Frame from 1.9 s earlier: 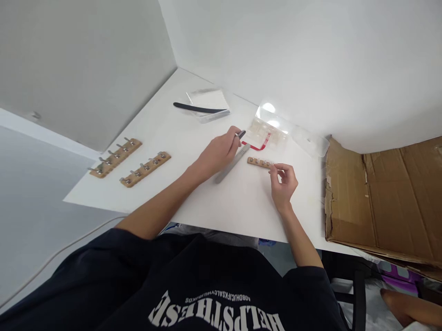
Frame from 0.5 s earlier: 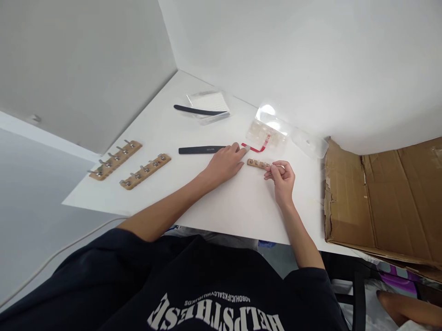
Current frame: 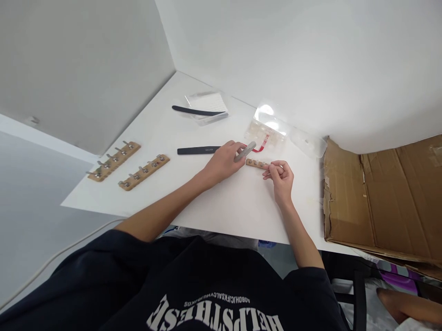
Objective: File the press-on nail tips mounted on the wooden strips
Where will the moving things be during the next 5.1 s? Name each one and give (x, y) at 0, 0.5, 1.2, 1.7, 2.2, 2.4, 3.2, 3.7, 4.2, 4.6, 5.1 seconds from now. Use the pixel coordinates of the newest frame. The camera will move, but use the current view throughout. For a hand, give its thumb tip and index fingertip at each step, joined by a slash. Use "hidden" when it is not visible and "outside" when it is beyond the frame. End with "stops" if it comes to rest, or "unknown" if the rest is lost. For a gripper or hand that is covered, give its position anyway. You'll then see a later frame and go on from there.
grey nail buffer file: (238, 158) (243, 166) (248, 175) (249, 178) (246, 180) (245, 181) (247, 181) (247, 180) (251, 179) (253, 177) (257, 173)
left hand: (244, 158)/(246, 152) (252, 156)/(256, 159) (260, 160)/(261, 171) (262, 165)/(259, 175) (261, 169)/(260, 175) (261, 170)/(257, 177) (262, 174)/(261, 181) (262, 172)/(257, 174) (262, 170)/(257, 172) (258, 169)/(258, 172) (258, 166)/(257, 165)
right hand: (272, 165)/(272, 167) (270, 166)/(271, 168) (268, 168)/(265, 168) (264, 171)/(261, 168) (262, 173)/(257, 170) (264, 172)/(264, 162) (262, 172)/(259, 170) (260, 174)/(260, 171) (260, 172)/(261, 171) (262, 170)/(263, 170) (271, 166)/(269, 166)

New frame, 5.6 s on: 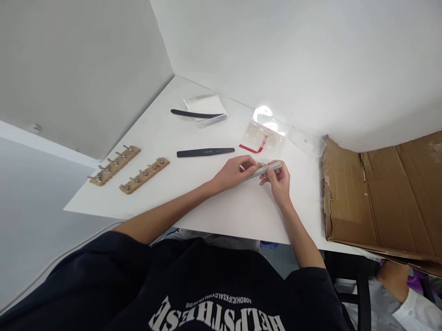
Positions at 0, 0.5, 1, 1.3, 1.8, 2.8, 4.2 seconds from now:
grey nail buffer file: (257, 174) (254, 177) (256, 174) (256, 174) (257, 174) (247, 184) (242, 186)
right hand: (269, 167)/(269, 167) (262, 170)/(262, 167) (264, 170)/(262, 167) (264, 170)/(262, 168) (266, 169)/(265, 168) (258, 173)/(258, 177) (253, 172)/(251, 178)

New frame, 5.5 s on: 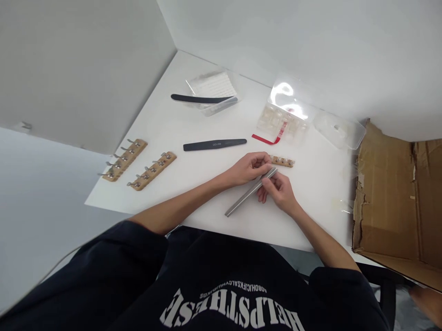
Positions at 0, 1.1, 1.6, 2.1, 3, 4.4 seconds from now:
grey nail buffer file: (251, 191) (259, 186) (250, 192) (256, 188) (259, 193) (256, 189)

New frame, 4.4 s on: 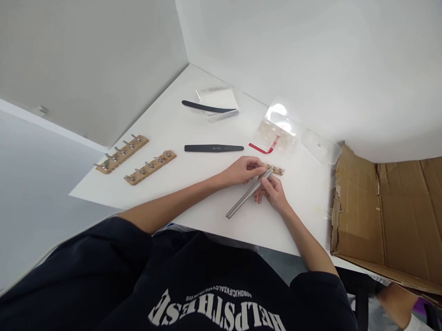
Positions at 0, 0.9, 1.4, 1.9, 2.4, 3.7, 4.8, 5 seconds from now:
grey nail buffer file: (249, 193) (276, 192) (272, 191) (255, 193) (253, 191) (254, 194) (261, 184) (260, 185)
left hand: (267, 171)/(262, 175) (259, 170)/(260, 170) (252, 172)/(258, 175) (260, 172)/(260, 175) (271, 176)/(261, 180) stops
right hand: (262, 178)/(258, 182) (290, 173)/(283, 182) (284, 173)/(279, 181) (265, 180)/(264, 187) (264, 180)/(261, 183) (266, 178)/(263, 182) (273, 171)/(269, 179) (273, 171)/(269, 177)

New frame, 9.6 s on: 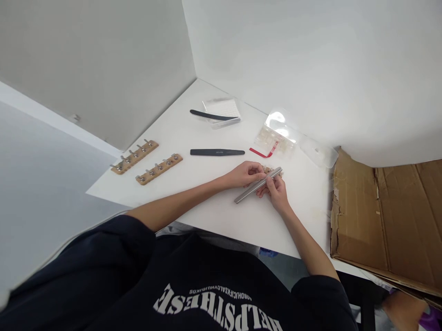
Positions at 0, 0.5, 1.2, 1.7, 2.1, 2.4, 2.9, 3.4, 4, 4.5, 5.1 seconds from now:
left hand: (269, 175)/(261, 180) (268, 175)/(260, 178) (268, 176)/(262, 176) (268, 180)/(258, 182) (268, 182)/(258, 191) stops

